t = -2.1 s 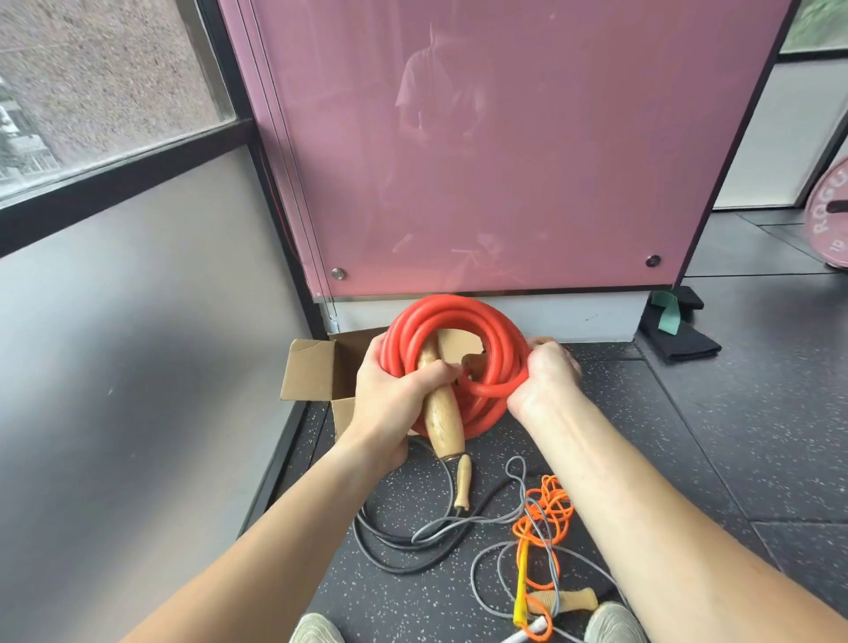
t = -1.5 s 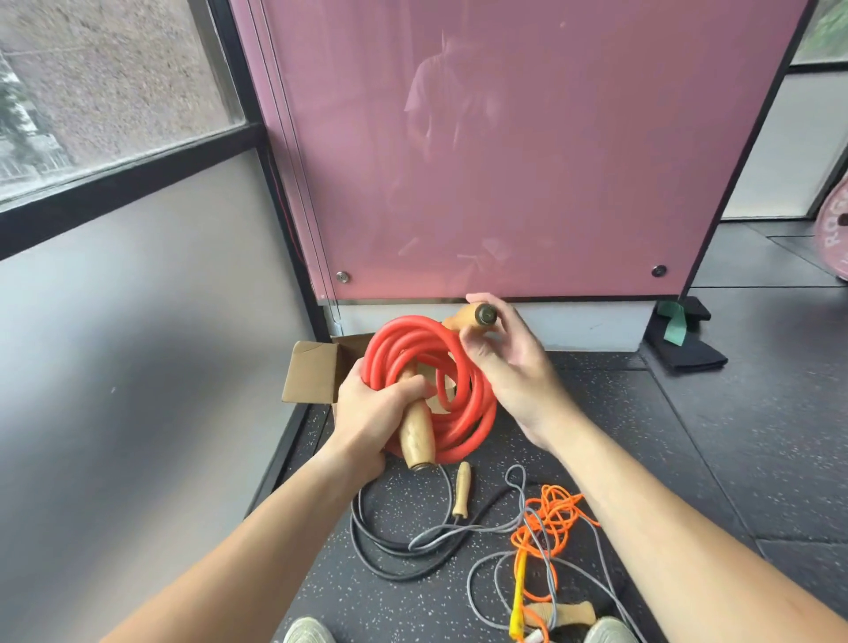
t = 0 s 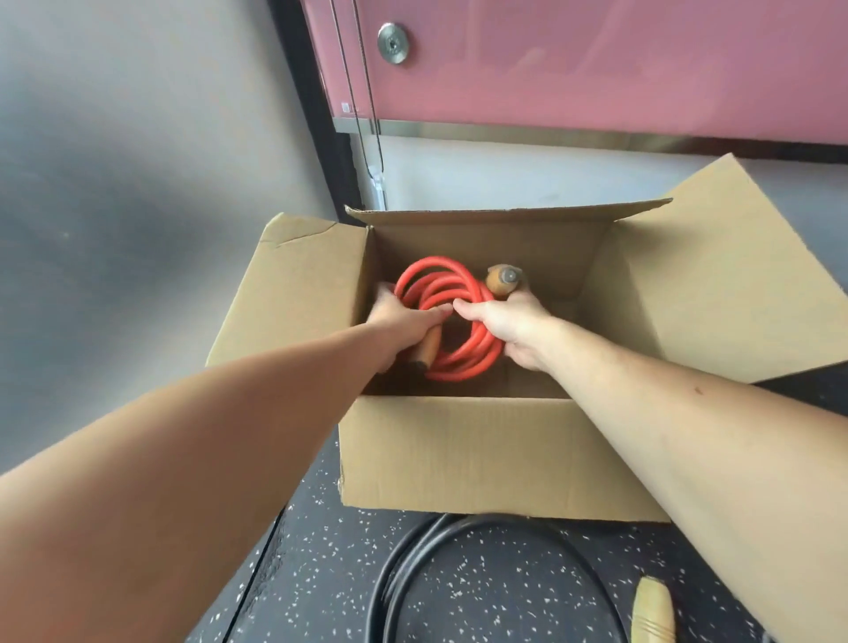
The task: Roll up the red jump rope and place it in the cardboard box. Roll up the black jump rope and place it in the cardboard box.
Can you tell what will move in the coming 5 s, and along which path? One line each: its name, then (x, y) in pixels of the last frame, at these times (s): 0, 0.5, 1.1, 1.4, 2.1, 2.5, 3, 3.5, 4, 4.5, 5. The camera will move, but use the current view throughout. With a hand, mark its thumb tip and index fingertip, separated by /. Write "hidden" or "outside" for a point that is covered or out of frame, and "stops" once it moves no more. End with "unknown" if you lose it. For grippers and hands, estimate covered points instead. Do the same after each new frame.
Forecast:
red jump rope with wooden handles: (448, 318) (439, 324) (432, 331) (447, 343) (455, 408) stops
black jump rope with wooden handles: (490, 577) (490, 577) (490, 577) (490, 577) (490, 577) (473, 571) (482, 637) outside hidden hidden hidden
left hand: (451, 302)/(396, 293) (431, 334)/(382, 283) (413, 347)/(403, 315) (425, 358)/(417, 356) (469, 497)/(465, 504) outside outside unknown
right hand: (444, 306)/(476, 287) (437, 317)/(451, 277) (436, 321)/(470, 239) (481, 307)/(500, 264) outside outside outside unknown

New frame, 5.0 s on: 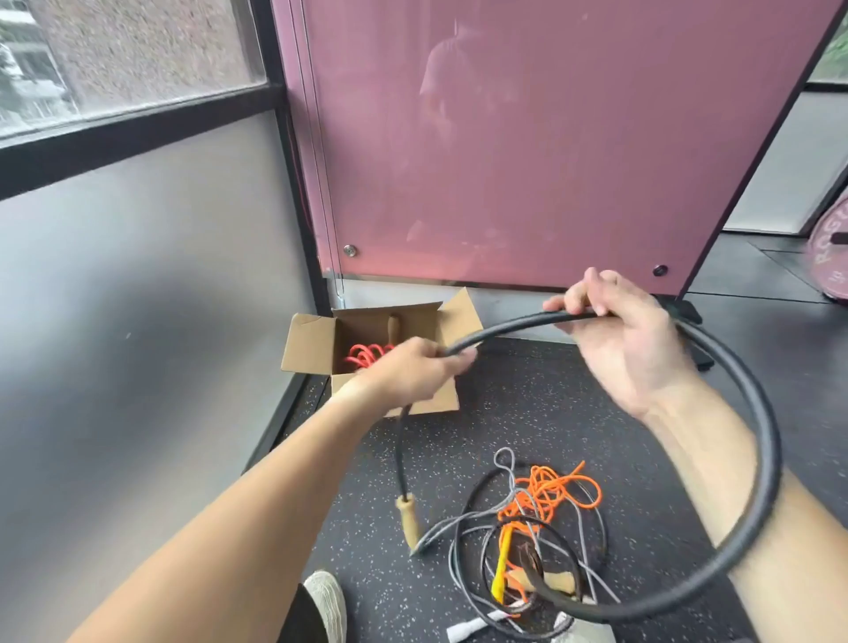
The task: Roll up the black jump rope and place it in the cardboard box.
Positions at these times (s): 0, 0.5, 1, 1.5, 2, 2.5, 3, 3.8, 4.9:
black jump rope with wooden handles: (583, 437) (462, 447) (516, 406) (450, 451) (502, 393) (410, 385) (380, 370) (441, 368) (418, 421)
left hand: (474, 348)/(454, 376) (470, 380)/(458, 387) (437, 368)/(397, 384) (449, 353)/(418, 394) (464, 347)/(444, 364) (328, 250)/(347, 250) (371, 287)/(365, 283) (434, 275)/(463, 356) (469, 350)/(441, 398)
right hand: (569, 293)/(595, 326) (473, 387)/(444, 327) (616, 332)/(629, 314) (450, 348)/(444, 339) (573, 283)/(563, 283) (388, 411)/(395, 413) (437, 395)/(429, 392) (485, 356)/(493, 378) (479, 375)/(483, 367)

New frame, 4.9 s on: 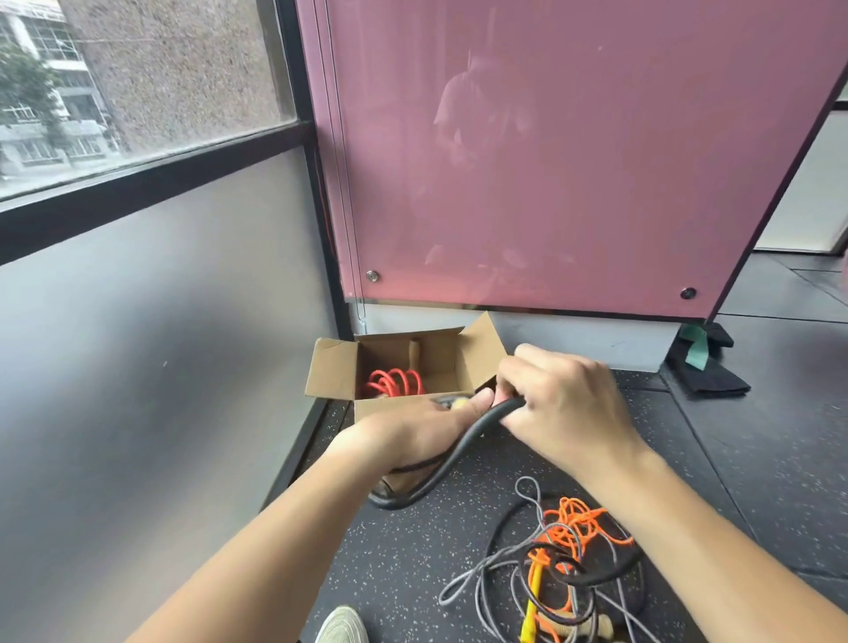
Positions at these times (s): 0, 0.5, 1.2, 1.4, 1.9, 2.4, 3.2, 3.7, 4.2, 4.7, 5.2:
black jump rope with wooden handles: (444, 451) (481, 418) (411, 408) (442, 409) (456, 444) (480, 459) (469, 428) (383, 381) (465, 450) (411, 366) (415, 406)
left hand: (504, 384)/(473, 429) (494, 359)/(509, 388) (449, 411)/(415, 423) (471, 381)/(440, 420) (478, 459)/(465, 456) (519, 479)/(457, 470) (502, 379)/(480, 429) (410, 306)/(402, 327) (529, 391)/(501, 467) (387, 260)/(409, 310) (494, 375)/(439, 406)
right hand: (513, 408)/(519, 401) (508, 400)/(519, 407) (538, 368)/(524, 364) (521, 346)/(527, 345) (617, 335)/(604, 361) (511, 429)/(458, 410) (457, 365)/(468, 320) (404, 466)/(408, 473) (543, 373)/(550, 368) (431, 477)/(445, 462) (474, 445)/(451, 438)

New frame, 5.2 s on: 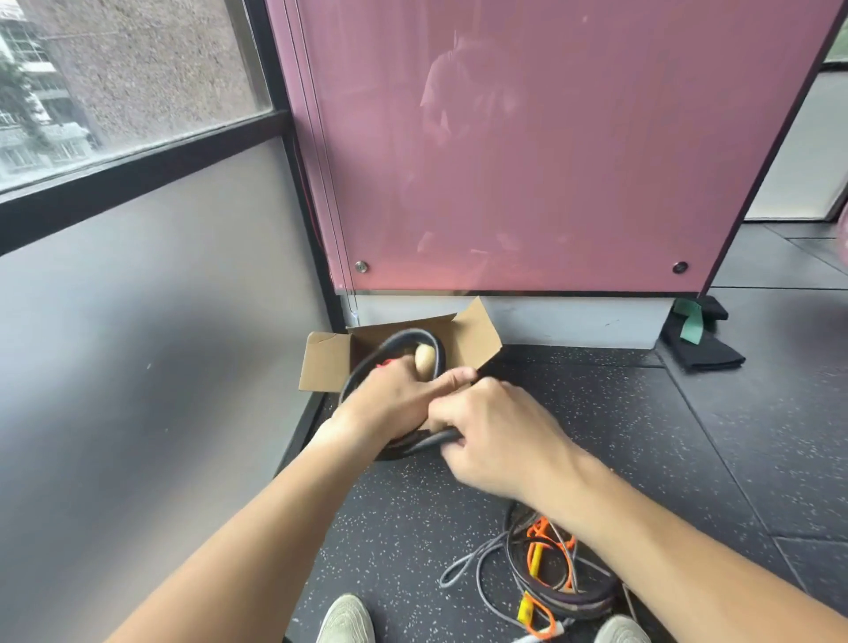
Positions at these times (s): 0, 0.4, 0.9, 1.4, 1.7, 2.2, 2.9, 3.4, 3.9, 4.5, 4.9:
black jump rope with wooden handles: (398, 395) (460, 448) (386, 350) (349, 370) (426, 439) (486, 444) (450, 418) (440, 380) (452, 441) (324, 350) (411, 422)
left hand: (476, 360)/(424, 394) (527, 391)/(499, 456) (370, 272)/(377, 299) (415, 340)/(395, 352) (503, 408)/(478, 442) (502, 375)/(519, 427) (441, 342)/(464, 395) (449, 317)/(467, 358) (497, 349)/(504, 395) (373, 286)/(365, 320) (487, 391)/(468, 425)
right hand: (458, 432)/(435, 425) (564, 348)/(573, 350) (414, 473)/(433, 461) (443, 481)/(420, 474) (524, 368)/(529, 366) (506, 349)/(515, 352) (474, 393)/(481, 396) (461, 390)/(508, 357) (486, 356)/(473, 339) (373, 472)/(390, 498) (470, 346)/(499, 380)

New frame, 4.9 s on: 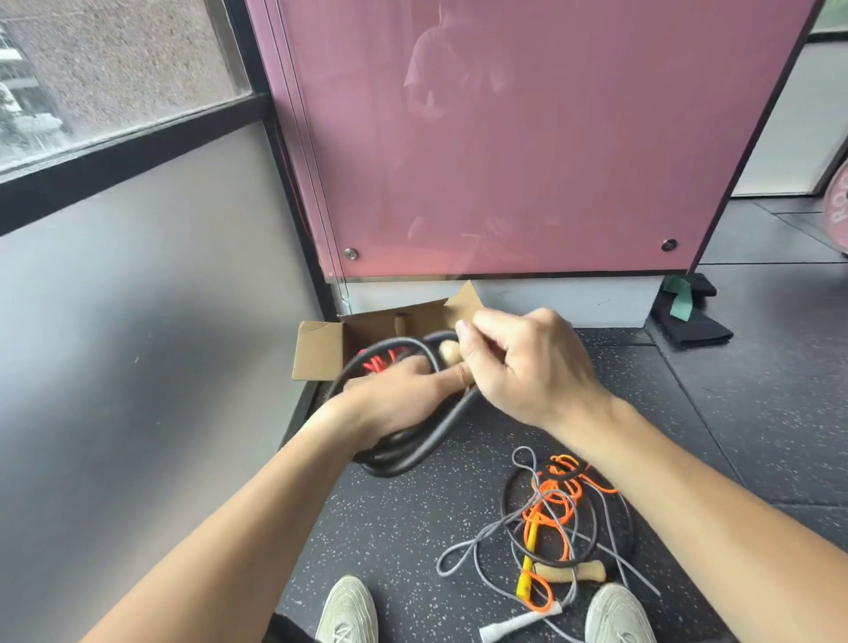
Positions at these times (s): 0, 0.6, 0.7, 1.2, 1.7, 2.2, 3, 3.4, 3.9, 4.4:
black jump rope with wooden handles: (401, 404) (440, 416) (426, 378) (327, 345) (405, 413) (472, 454) (312, 373) (400, 419) (394, 352) (317, 348)
left hand: (476, 371)/(459, 406) (490, 350)/(498, 342) (456, 298)/(451, 305) (404, 279)/(369, 287) (496, 352)/(476, 405) (517, 452)/(539, 440) (396, 357)/(378, 359) (496, 413)/(470, 410) (422, 317)/(422, 285) (408, 303)/(365, 291)
right hand: (457, 326)/(487, 360) (495, 311)/(498, 373) (456, 347)/(456, 401) (404, 442)/(428, 469) (474, 362)/(501, 378) (519, 375)/(509, 360) (462, 401)/(458, 397) (486, 326)/(501, 321) (424, 408)/(433, 423) (419, 418)/(406, 417)

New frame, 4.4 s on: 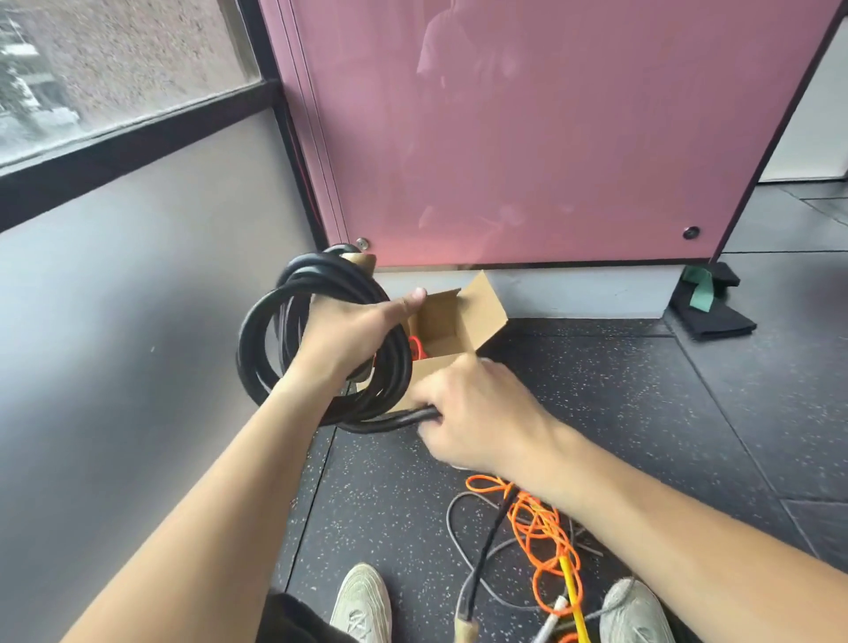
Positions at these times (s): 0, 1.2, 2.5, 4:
black jump rope with wooden handles: (329, 338) (366, 327) (403, 336) (476, 315)
left hand: (421, 292)/(377, 280) (409, 280)/(404, 291) (417, 303)/(413, 270) (418, 264)/(480, 298)
right hand: (434, 410)/(420, 409) (421, 534)/(438, 516) (454, 363)/(431, 313) (530, 317)/(512, 309)

